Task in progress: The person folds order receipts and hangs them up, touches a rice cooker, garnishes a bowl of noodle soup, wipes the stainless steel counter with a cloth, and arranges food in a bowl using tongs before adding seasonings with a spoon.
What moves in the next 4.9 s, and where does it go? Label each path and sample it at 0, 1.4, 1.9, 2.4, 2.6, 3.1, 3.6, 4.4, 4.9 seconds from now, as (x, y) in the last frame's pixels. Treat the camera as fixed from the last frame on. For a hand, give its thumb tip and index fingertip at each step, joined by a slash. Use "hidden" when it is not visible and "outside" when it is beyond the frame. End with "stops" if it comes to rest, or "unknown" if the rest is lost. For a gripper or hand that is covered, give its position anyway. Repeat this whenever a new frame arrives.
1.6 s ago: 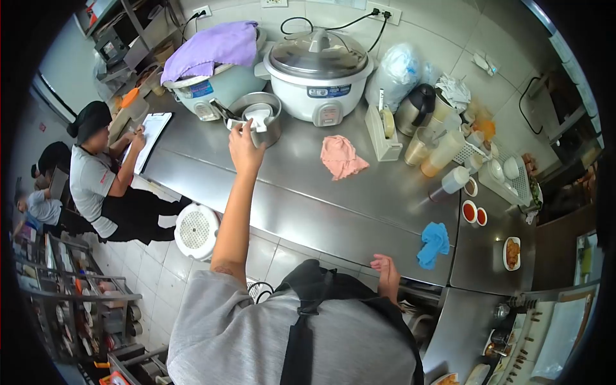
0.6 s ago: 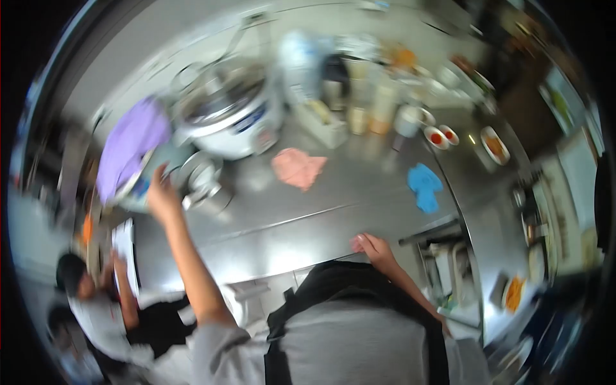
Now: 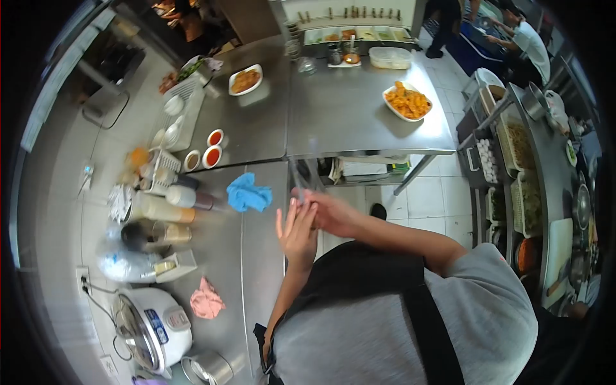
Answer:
metal tongs: (302, 183) (404, 75) (414, 70) (406, 80) (408, 79) (405, 71) (401, 71) (409, 75) (409, 71)
white square bowl of saucy orange food: (407, 101) (381, 96) stops
left hand: (315, 219)/(314, 206) (366, 102)/(353, 96) (313, 135)/(299, 131) (315, 145)/(301, 136) (310, 147)/(296, 139) (302, 144)/(290, 133) (303, 145)/(291, 136) (307, 141)/(295, 131) (306, 143)/(294, 132)
right hand: (309, 192)/(296, 195) (415, 84)/(413, 81) (428, 84)/(425, 77) (420, 90)/(419, 85) (421, 90)/(419, 84) (420, 80)/(415, 74) (415, 79)/(408, 75) (416, 70)/(418, 73) (424, 70)/(414, 67)

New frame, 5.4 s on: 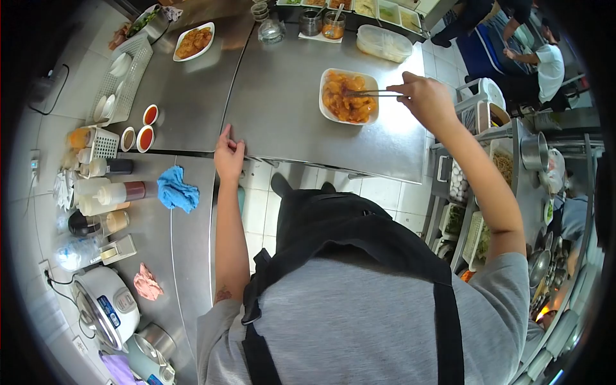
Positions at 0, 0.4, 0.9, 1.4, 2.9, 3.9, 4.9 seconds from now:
metal tongs: (377, 93) (388, 91) (385, 113) (376, 111) (363, 69) (386, 79) (351, 68)
right hand: (404, 100)/(392, 90) (413, 103)/(404, 88) (407, 116)/(397, 106) (399, 102)/(391, 103) (387, 70)/(377, 63) (411, 81)/(403, 74) (370, 62)/(368, 64)

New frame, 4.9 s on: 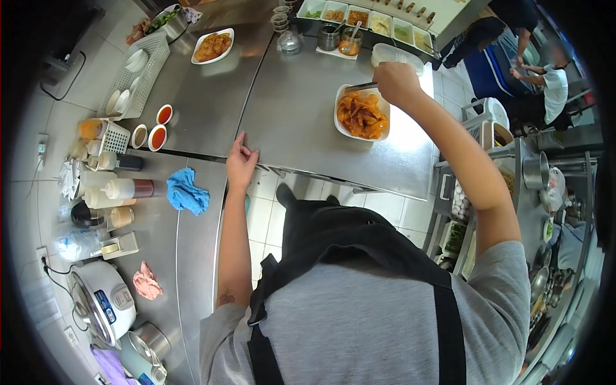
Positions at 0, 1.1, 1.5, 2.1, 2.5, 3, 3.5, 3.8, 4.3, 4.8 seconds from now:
metal tongs: (367, 86) (410, 116) (267, 162) (145, 363) (142, 356) hidden hidden hidden hidden hidden
white square bowl of saucy orange food: (362, 113) (362, 113) (362, 113) (362, 113) (362, 113) (362, 113) (365, 115) (359, 107) (346, 66) (346, 66)
blue cloth: (187, 192) (187, 192) (187, 192) (187, 192) (181, 192) (285, 214) (407, 135) stops
left hand: (255, 152)/(244, 133) (256, 152)/(242, 135) (285, 179)/(293, 166) (136, 359)/(135, 346) (132, 356)/(138, 360) (170, 204)/(169, 190) (342, 127)/(343, 123) (333, 115)/(332, 106) (321, 74)/(320, 66) (321, 73)/(321, 67)
right hand: (386, 81)/(384, 83) (426, 136)/(427, 124) (298, 190)/(287, 161) (180, 262)/(167, 256) (179, 215)/(165, 206) (273, 205)/(279, 202) (415, 119)/(420, 117) (371, 34)/(376, 29) (359, 25)/(359, 21) (355, 20)/(355, 18)

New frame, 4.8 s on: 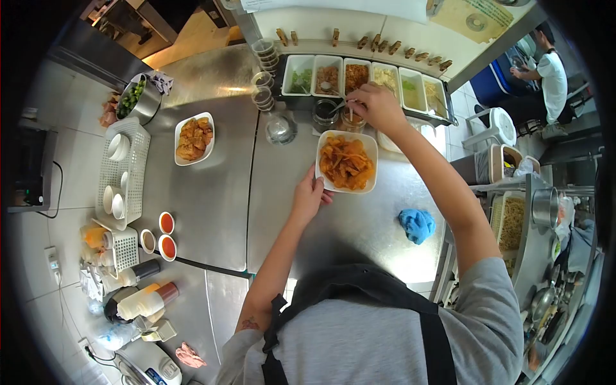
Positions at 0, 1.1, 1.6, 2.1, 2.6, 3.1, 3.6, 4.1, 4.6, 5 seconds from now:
metal condiment spoon: (338, 107) (388, 101) (376, 158) (382, 91) (339, 105) stops
metal condiment spoon: (351, 113) (351, 113) (351, 113) (351, 113) (351, 113) (365, 109) (365, 117) (386, 142) (374, 161) (386, 137)
left hand: (320, 178)/(318, 163) (322, 175)/(320, 162) (322, 177)/(321, 164) (322, 175)/(323, 164) (321, 175)/(319, 161) (322, 176)/(322, 164) (323, 175)/(320, 163) (310, 185)/(310, 176) (308, 197)/(307, 187) (316, 190)/(315, 178)
right hand: (353, 103)/(353, 97) (417, 108)/(405, 104) (401, 171)/(394, 163) (396, 94)/(392, 93) (354, 98)/(355, 92) (385, 98)/(378, 101) (372, 112)/(368, 110) (414, 140)/(407, 137) (394, 177)/(392, 171) (418, 147)/(409, 143)

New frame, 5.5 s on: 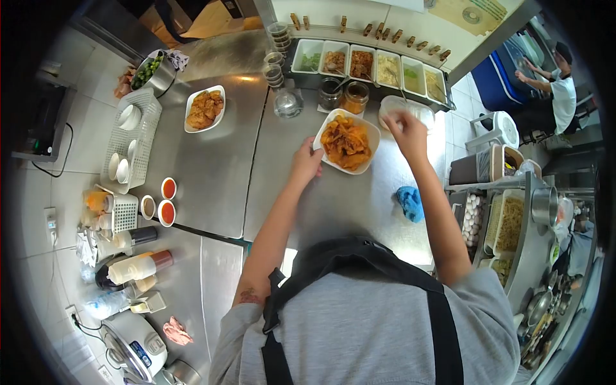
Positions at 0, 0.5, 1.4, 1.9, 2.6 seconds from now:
white square bowl of saucy orange food: (346, 141) (323, 190) stops
blue cloth: (410, 203) (386, 168) (357, 163) (355, 162) (360, 171)
left hand: (320, 150)/(319, 139) (290, 182)/(294, 173) (290, 183)/(294, 174) (293, 191)/(296, 184) (292, 196)/(293, 187)
right hand: (384, 121)/(393, 117) (396, 169)/(405, 165) (328, 161)/(332, 151) (347, 173)/(354, 166) (353, 166)/(354, 160)

